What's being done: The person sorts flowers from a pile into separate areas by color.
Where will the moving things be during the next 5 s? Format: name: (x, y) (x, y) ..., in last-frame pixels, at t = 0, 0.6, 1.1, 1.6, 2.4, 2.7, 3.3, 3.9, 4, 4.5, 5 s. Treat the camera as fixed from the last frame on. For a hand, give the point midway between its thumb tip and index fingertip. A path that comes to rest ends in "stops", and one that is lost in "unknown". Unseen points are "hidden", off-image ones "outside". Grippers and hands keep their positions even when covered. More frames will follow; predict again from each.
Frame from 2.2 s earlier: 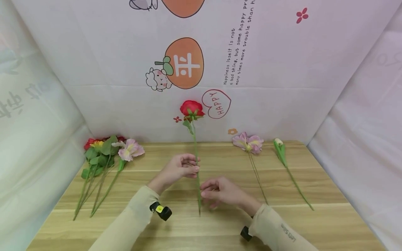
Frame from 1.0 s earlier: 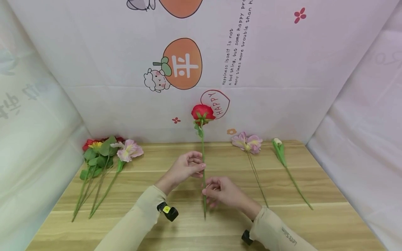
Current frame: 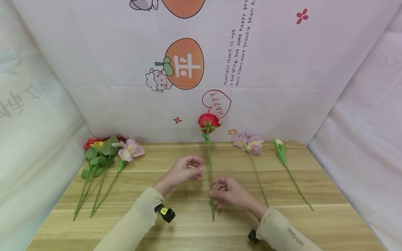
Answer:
red rose with small leaves: (210, 156) (213, 158) (216, 165) (218, 167) (219, 171) (218, 170) (216, 171) (208, 173) (213, 173) (220, 171) (218, 171)
left hand: (207, 167) (198, 168) (189, 169) (181, 170) (138, 172) (127, 177) (115, 185) (111, 187) stops
right hand: (214, 189) (219, 190) (222, 192) (225, 193) (229, 193) (228, 193) (228, 193) (223, 194) (223, 194) (223, 193) (221, 191)

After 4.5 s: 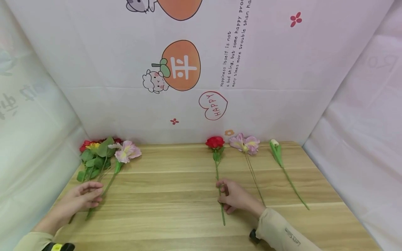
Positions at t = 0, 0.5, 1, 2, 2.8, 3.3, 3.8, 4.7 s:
left hand: (106, 189) (105, 189) (99, 184) (90, 183) unknown
right hand: (220, 193) (218, 192) (221, 186) (221, 185) (220, 187) stops

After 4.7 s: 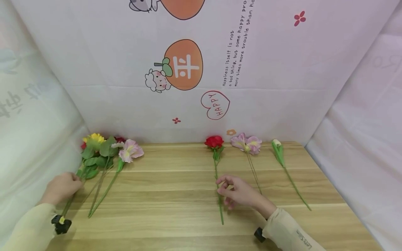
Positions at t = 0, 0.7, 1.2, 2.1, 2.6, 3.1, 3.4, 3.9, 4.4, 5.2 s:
yellow sunflower: (85, 167) (97, 148) (123, 147) (163, 147) (170, 149) (170, 152) (172, 154) (174, 157) (176, 161) (175, 163)
left hand: (82, 185) (105, 168) (130, 165) (169, 164) (173, 163) (174, 161) (176, 161) (175, 161) (171, 163) (165, 167)
right hand: (221, 188) (218, 188) (203, 190) (171, 194) (172, 194) (172, 193) (173, 191) (175, 192) stops

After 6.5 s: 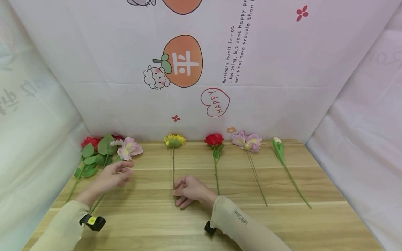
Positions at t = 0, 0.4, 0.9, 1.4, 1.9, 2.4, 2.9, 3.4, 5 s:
left hand: (138, 169) (134, 170) (129, 171) (128, 171) (124, 168) (119, 166) (113, 167) (107, 171) (101, 181)
right hand: (177, 191) (177, 190) (178, 189) (179, 189) (182, 186) (186, 185) stops

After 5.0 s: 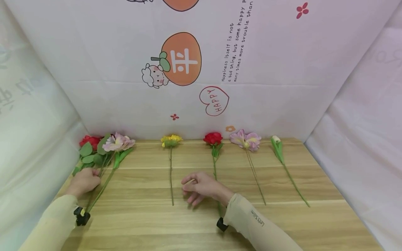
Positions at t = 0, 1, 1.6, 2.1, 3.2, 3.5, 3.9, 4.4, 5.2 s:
dark red flower with broad leaves: (103, 162) (99, 161) (99, 158) (101, 145) (148, 143) (156, 143) (163, 147) (163, 153) (166, 160)
left hand: (99, 180) (99, 178) (98, 175) (105, 163) (158, 158) (164, 158) (171, 161) (171, 162) (173, 165)
right hand: (186, 186) (185, 189) (185, 188) (184, 188) (177, 189) (174, 188) (177, 190) (179, 190) (181, 190)

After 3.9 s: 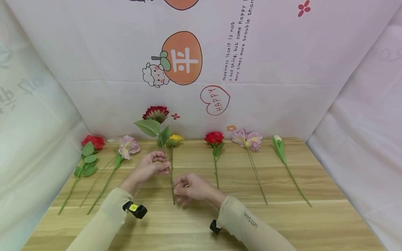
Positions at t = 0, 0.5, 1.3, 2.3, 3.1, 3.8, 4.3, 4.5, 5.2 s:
dark red flower with broad leaves: (163, 146) (164, 152) (167, 159) (169, 161) (170, 166) stops
left hand: (172, 161) (172, 162) (174, 165) (172, 166) (175, 173) (172, 174) (150, 176) (138, 172) (115, 166)
right hand: (177, 190) (180, 189) (182, 189) (184, 189) (184, 192) (183, 190) (192, 181) (195, 181) (201, 182)

